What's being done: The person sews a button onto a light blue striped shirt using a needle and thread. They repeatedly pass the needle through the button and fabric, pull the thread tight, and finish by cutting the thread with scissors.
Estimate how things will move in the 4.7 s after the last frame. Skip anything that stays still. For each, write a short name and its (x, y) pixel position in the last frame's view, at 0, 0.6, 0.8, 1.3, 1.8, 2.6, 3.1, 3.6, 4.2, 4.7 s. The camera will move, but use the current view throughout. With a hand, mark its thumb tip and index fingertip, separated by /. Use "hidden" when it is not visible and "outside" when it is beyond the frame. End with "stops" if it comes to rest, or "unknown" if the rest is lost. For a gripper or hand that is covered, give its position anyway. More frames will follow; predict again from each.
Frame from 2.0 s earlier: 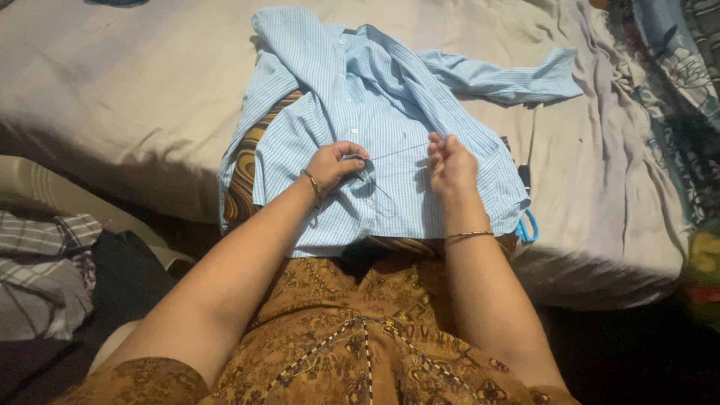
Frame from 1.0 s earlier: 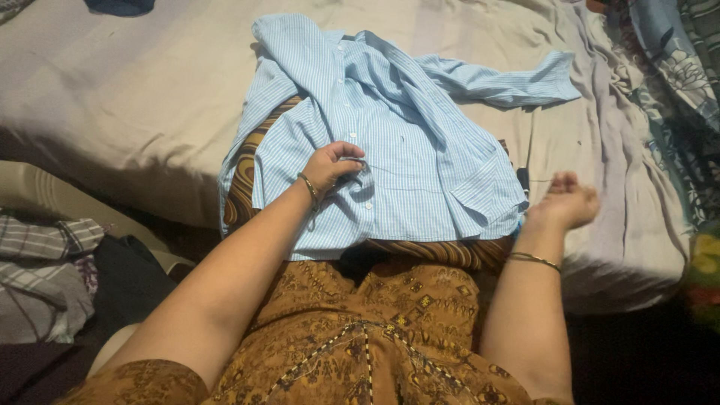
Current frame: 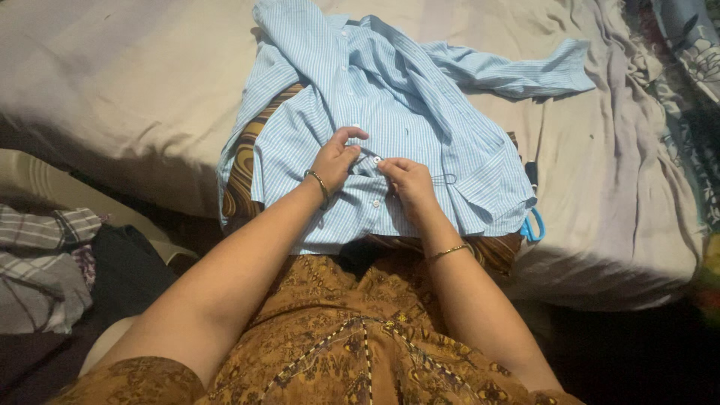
needle with dark thread: (379, 164) (377, 167) (378, 165) (387, 162) (388, 163) (385, 162) (383, 161) (381, 160) (377, 164) (408, 149)
left hand: (359, 150)/(366, 138) (363, 159)/(377, 153) (373, 165)/(377, 155) (370, 161)/(376, 152) (372, 163)/(377, 153) (370, 163)/(376, 154) (371, 163)/(375, 154) (371, 166)/(374, 157) (376, 165)/(375, 149) (374, 164)/(372, 148)
right hand: (382, 166)/(378, 167) (379, 166)/(376, 169) (381, 166)/(377, 169) (390, 167)/(383, 163) (386, 166)/(381, 164) (390, 167)/(387, 161) (387, 166)/(384, 162) (385, 165)/(383, 159) (380, 170)/(380, 161) (432, 134)/(430, 135)

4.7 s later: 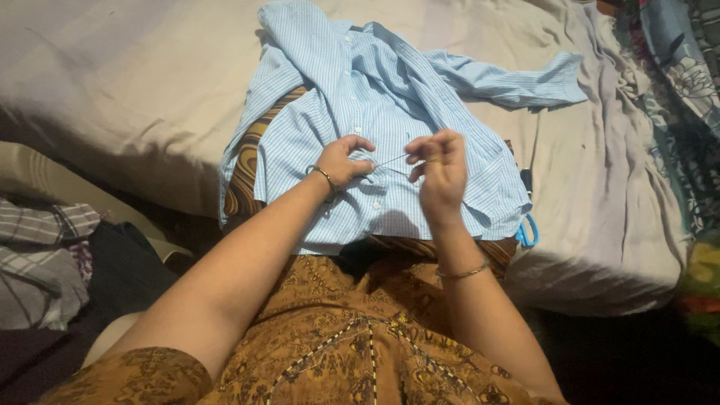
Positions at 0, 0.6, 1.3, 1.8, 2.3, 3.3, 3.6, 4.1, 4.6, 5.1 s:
needle with dark thread: (407, 154) (660, 164) (667, 144) (381, 162) (380, 165) (376, 165) (375, 165) (407, 144) (378, 163) (491, 144)
right hand: (431, 140)/(429, 140) (700, 153)/(672, 164) (710, 154)/(705, 144) (385, 164)/(391, 163) (384, 169)/(389, 169) (378, 169)/(382, 169) (375, 175)/(378, 164) (404, 149)/(408, 145) (381, 159)/(380, 163) (501, 147)/(502, 140)

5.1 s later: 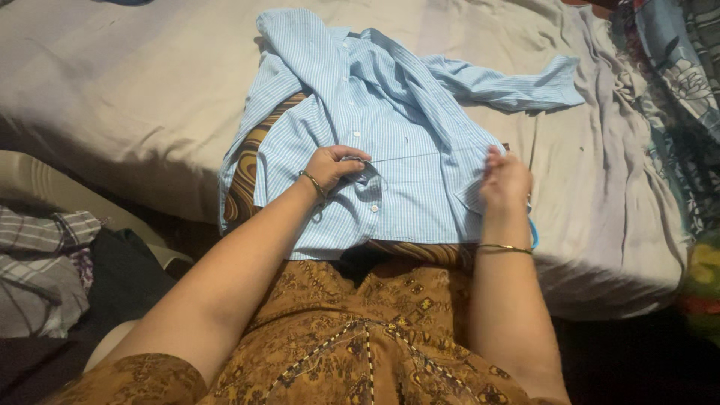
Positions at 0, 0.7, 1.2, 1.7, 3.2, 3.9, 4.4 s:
needle with dark thread: (489, 147) (509, 167) (382, 168) stops
right hand: (500, 150)/(500, 143) (530, 156)/(535, 154) (384, 175)/(383, 169) stops

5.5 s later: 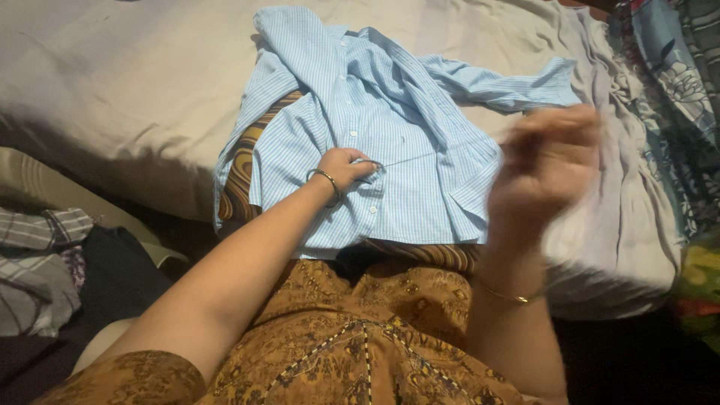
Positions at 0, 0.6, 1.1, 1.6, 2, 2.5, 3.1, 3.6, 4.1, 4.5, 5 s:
needle with dark thread: (512, 130) (418, 162) (380, 169) (379, 170) (377, 170) (374, 171) (376, 167) (376, 166) (451, 150) (560, 181) (409, 160)
right hand: (526, 116)/(531, 112) (423, 137)/(423, 134) (383, 171)/(387, 171) (382, 173)/(384, 171) (380, 174)/(382, 173) (377, 174)/(379, 173) (381, 164)/(391, 157) (383, 162)/(378, 164) (467, 146)/(460, 143) (580, 192)/(578, 185) (409, 159)/(409, 153)

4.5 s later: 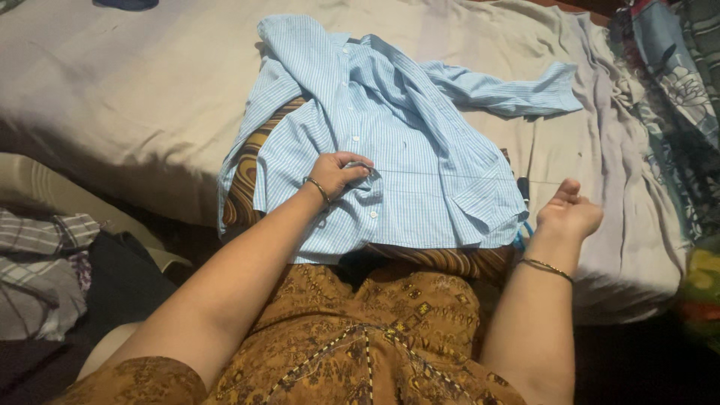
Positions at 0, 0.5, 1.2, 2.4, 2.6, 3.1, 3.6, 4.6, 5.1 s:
needle with dark thread: (562, 185) (411, 165) (380, 172) (379, 171) (379, 171) (377, 171) (377, 171) (380, 165) (368, 169)
right hand: (583, 196)/(581, 189) (411, 163)/(411, 157) (386, 176)/(384, 170) (382, 175)/(381, 170) (383, 177)/(380, 170) (382, 178)/(380, 172) (380, 177)/(379, 171) (385, 170)/(383, 161) (375, 176)/(373, 168)

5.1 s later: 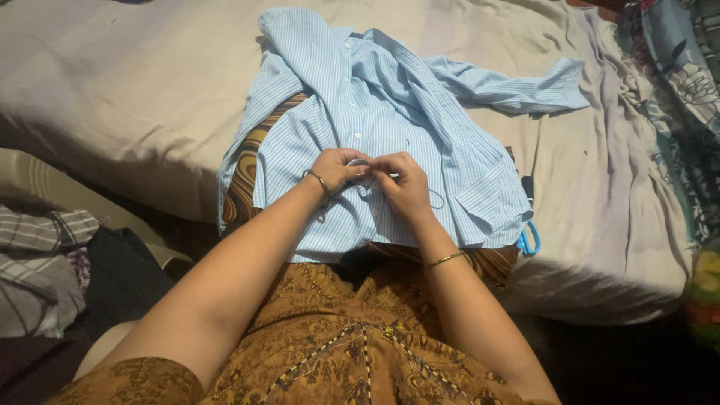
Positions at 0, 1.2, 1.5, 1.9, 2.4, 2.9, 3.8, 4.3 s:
needle with dark thread: (370, 166) (676, 132) (458, 149) (379, 169) (380, 172) (379, 171) (377, 171) (386, 178)
right hand: (377, 173)/(375, 165) outside/(691, 143) (468, 132)/(470, 129) (382, 175)/(387, 174) (383, 177)/(385, 174) (382, 176)/(384, 174) (377, 172)/(385, 168) (387, 169)/(380, 173)

